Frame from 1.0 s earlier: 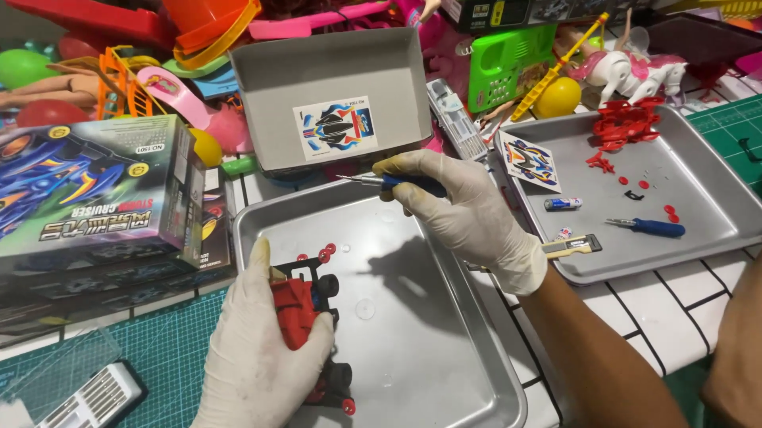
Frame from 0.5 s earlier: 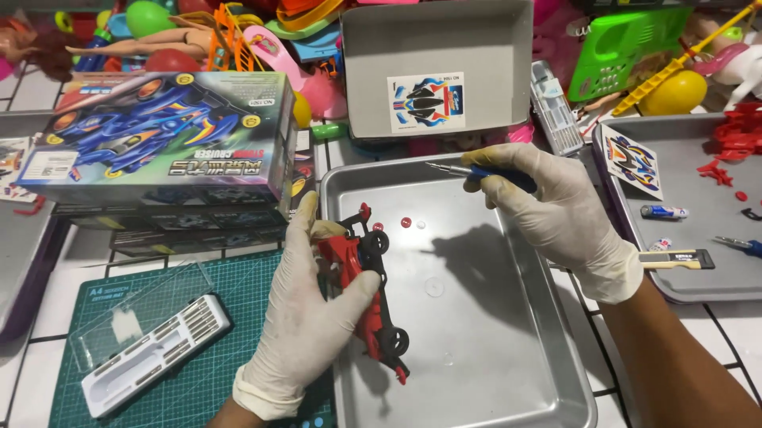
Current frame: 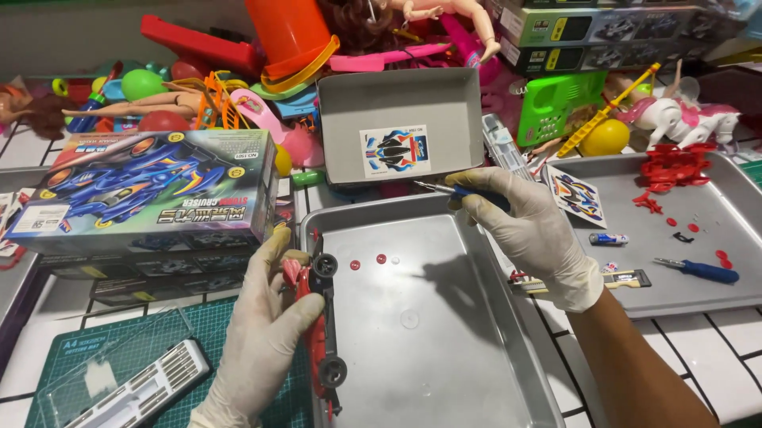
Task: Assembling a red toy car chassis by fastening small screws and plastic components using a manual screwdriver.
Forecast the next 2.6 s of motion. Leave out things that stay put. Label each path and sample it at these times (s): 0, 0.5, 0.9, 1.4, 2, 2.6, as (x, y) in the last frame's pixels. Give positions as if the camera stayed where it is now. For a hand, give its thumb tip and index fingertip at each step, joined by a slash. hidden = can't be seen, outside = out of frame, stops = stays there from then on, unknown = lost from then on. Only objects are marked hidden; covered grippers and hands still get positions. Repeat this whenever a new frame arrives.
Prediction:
red toy car with black wheels: (317, 323) (337, 335) (348, 332) (357, 315) (375, 310) (368, 319)
blue-handled screwdriver: (464, 193) (457, 197) (450, 205) (450, 208) (447, 210) (435, 240)
left hand: (317, 295)/(286, 232) (335, 313)/(317, 234) (334, 321)/(321, 232) (357, 305)/(319, 233) (353, 293)/(336, 254) (344, 300)/(319, 257)
right hand: (466, 199)/(455, 182) (458, 204)/(448, 187) (451, 213)/(440, 191) (450, 215)/(440, 194) (449, 216)/(437, 196) (437, 248)/(420, 229)

